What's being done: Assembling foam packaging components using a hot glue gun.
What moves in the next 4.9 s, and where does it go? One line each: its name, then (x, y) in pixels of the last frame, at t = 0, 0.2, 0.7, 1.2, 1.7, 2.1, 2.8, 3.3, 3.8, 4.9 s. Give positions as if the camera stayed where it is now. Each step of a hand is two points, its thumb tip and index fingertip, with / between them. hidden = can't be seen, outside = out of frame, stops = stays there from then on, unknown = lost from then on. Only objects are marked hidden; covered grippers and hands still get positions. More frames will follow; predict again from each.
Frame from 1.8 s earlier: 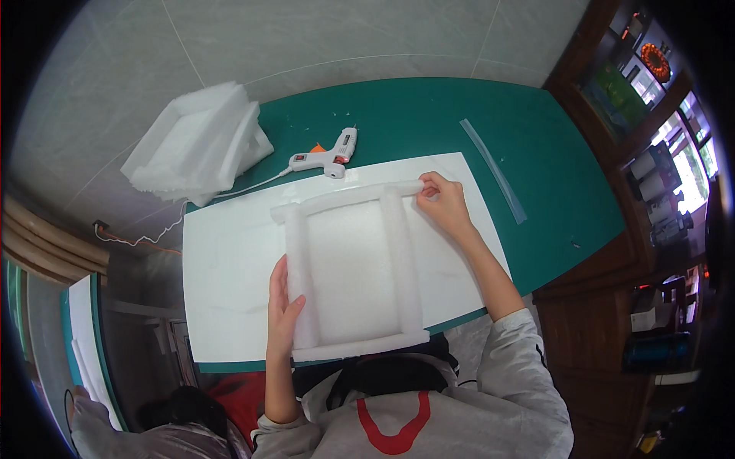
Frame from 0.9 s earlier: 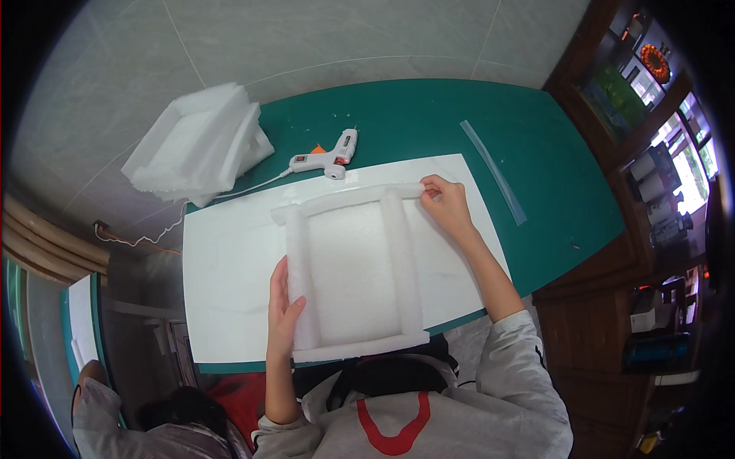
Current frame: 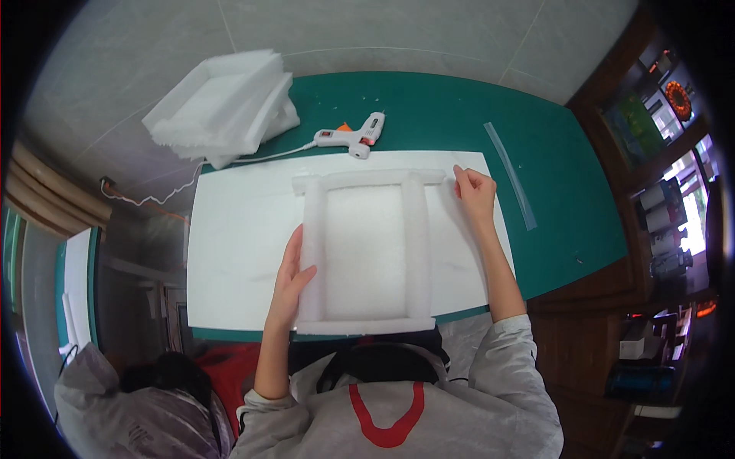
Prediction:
white foam tray with raised edges: (364, 249) (367, 246) (366, 237) (366, 232) (365, 232) (366, 234) (367, 234) (369, 240) (371, 242) (370, 248)
left hand: (314, 272)/(300, 227) (317, 266)/(305, 225) (317, 253)/(311, 218) stops
right hand: (454, 169)/(456, 189) (438, 176)/(446, 202) (430, 196)/(425, 207) (434, 197)/(424, 206) (434, 200)/(424, 207) (431, 205)/(424, 211) (433, 211)/(427, 214) (434, 219)/(430, 217) (437, 221)/(434, 218) (436, 227)/(435, 225)

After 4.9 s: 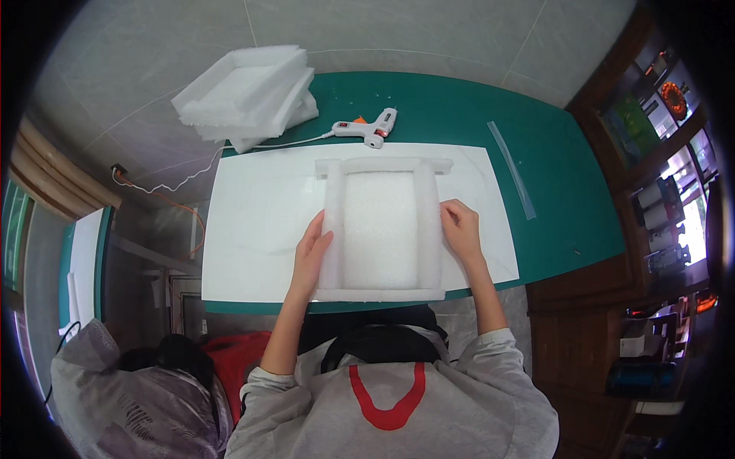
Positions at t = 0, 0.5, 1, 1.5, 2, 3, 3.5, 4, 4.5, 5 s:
left hand: (329, 235)/(326, 213) (330, 243)/(326, 217) (333, 253)/(320, 216) (319, 242)/(310, 212) (305, 237)/(293, 209) (279, 325)/(271, 326) (195, 117)/(208, 109) (203, 137)/(209, 117) (125, 201)/(130, 187) (121, 305)/(128, 291)
right hand: (441, 209)/(440, 208) (445, 208)/(443, 205) (440, 214)/(437, 201) (441, 215)/(433, 194) (434, 221)/(432, 193) (452, 305)/(459, 308) (442, 384)/(442, 363) (431, 381)/(432, 364) (438, 380)/(439, 370) (435, 380)/(436, 369)

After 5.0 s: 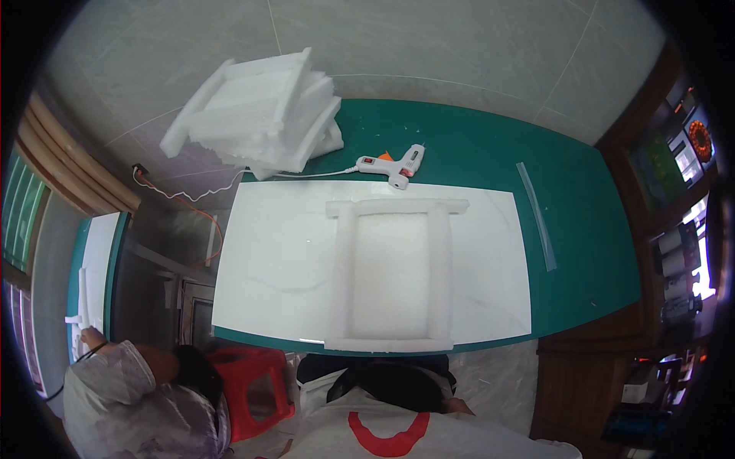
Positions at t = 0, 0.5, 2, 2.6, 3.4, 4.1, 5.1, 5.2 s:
left hand: (132, 317)/(139, 306) (201, 374)/(215, 367) (309, 418)/(317, 414) (307, 422)/(313, 418) (335, 409)/(340, 402) (302, 222)/(298, 204) (312, 231)/(318, 218) (313, 231)/(320, 219)
right hand: (434, 416)/(437, 405) (439, 433)/(441, 422) (440, 415)/(445, 379) (427, 405)/(434, 372) (465, 379)/(446, 362) (461, 217)/(457, 220) (454, 230)/(452, 226) (455, 228)/(452, 226)

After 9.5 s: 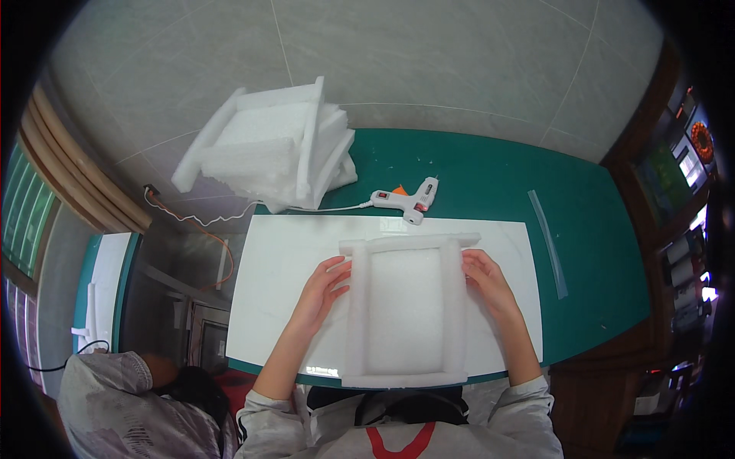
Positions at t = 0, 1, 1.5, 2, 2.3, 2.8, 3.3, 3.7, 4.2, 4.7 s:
left hand: (337, 268)/(343, 259) (342, 283)/(344, 273) stops

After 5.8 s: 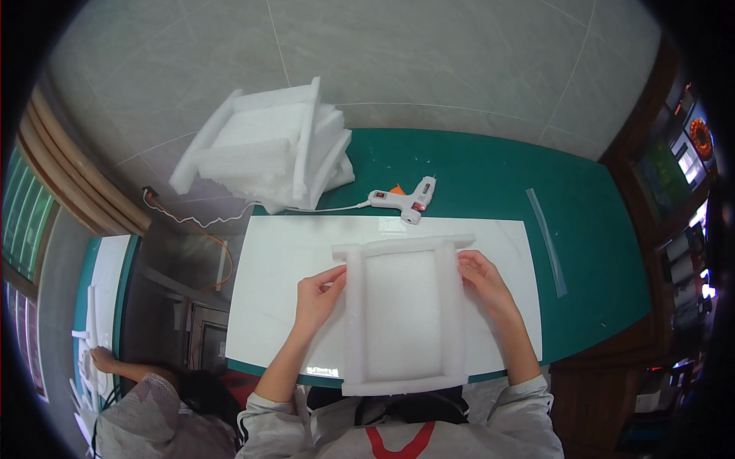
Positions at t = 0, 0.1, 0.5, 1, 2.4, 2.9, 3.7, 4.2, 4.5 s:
white foam tray with raised edges: (403, 313) (404, 311) (410, 302) (420, 302) stops
left hand: (343, 276)/(344, 267) (346, 276)/(348, 264) (358, 288)/(353, 255) (365, 293)/(364, 257) (384, 285)/(368, 258) (383, 285)/(367, 265) (384, 286)/(368, 272) stops
right hand: (459, 267)/(455, 259) (461, 267)/(457, 258) (468, 260)/(463, 249) (469, 262)/(469, 243) unknown

